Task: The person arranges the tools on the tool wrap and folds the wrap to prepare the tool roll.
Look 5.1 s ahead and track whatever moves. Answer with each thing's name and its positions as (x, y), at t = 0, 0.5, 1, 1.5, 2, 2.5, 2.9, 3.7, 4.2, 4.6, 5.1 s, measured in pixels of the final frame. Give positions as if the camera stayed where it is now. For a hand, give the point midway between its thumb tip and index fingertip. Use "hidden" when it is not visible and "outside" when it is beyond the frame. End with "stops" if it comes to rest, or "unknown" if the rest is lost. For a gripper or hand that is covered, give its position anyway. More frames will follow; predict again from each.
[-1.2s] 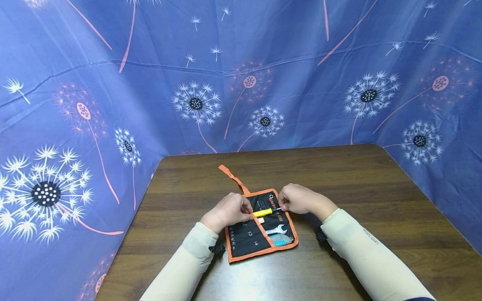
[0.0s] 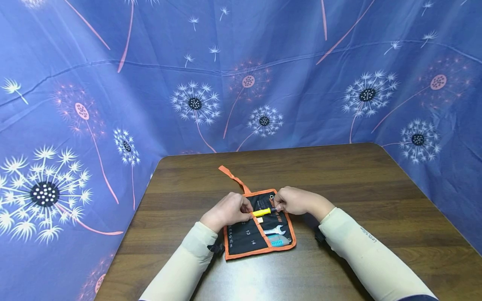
yellow-handled screwdriver: (267, 211) (269, 212) (268, 214) (268, 214) (268, 214) (267, 214) (265, 214) (262, 214) (259, 215) stops
right hand: (285, 210) (281, 215) (280, 217) (290, 215) (291, 214) (289, 215) (287, 215) (282, 215) (279, 215) (274, 217) (271, 218)

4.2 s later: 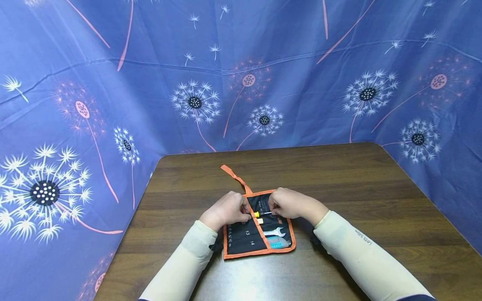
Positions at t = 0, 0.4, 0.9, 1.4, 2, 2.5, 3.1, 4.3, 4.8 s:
right hand: (279, 215) (274, 216) (271, 218) (270, 218) (271, 218) (276, 218) (285, 210) (317, 211) (332, 221)

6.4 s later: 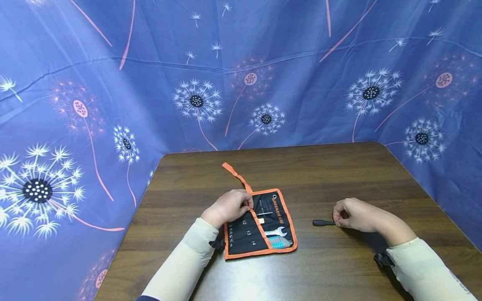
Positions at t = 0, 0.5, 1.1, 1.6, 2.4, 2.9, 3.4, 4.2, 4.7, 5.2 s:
black-handled screwdriver: (328, 223) (324, 215) (316, 209) (306, 204) (292, 199) (284, 197) (278, 198) (268, 203) (267, 206) (264, 207)
right hand: (344, 227) (340, 219) (329, 212) (319, 208) (306, 203) (297, 200) (291, 198) (282, 205) (280, 208) (278, 207)

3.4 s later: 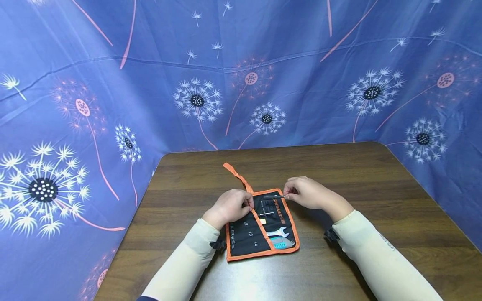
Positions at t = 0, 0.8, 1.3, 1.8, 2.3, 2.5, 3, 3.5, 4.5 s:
black-handled screwdriver: (278, 197) (268, 203) (267, 205) (264, 206) (262, 208) (262, 210) (263, 210) (267, 210) (263, 212)
right hand: (291, 198) (282, 204) (280, 207) (278, 206) (278, 208) (277, 209) (275, 211) (282, 211) (277, 213)

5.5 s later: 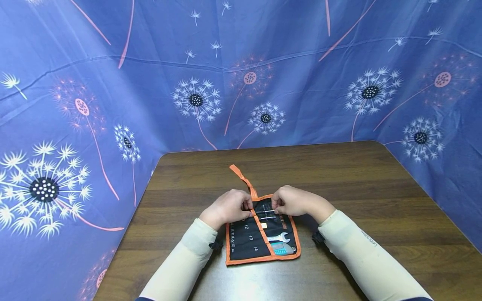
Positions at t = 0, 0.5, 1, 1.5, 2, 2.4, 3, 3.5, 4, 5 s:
black tool wrap with orange trim: (262, 231) (262, 230) (261, 231) (261, 231) (261, 231) (260, 230) (260, 230) (261, 230) (261, 230) (264, 214)
left hand: (256, 214) (255, 214) (255, 214) (255, 214) (253, 214) (254, 214) (255, 214) (255, 212) (248, 226) (248, 219)
right hand: (280, 213) (281, 212) (275, 213) (269, 214) (265, 215) (265, 215) (267, 216) (275, 217) (284, 227) (289, 217)

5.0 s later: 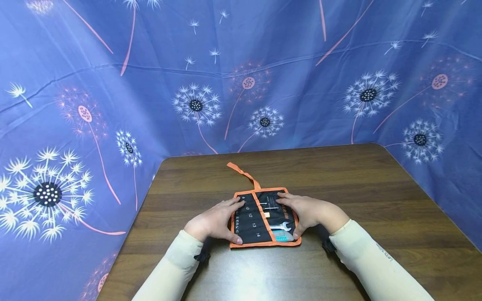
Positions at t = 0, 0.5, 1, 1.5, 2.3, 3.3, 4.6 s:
black tool wrap with orange trim: (264, 217) (264, 209) (264, 205) (264, 204) (264, 204) (264, 201) (264, 199)
right hand: (289, 220) (289, 212) (287, 207) (288, 207) (292, 223) (292, 220) (292, 206)

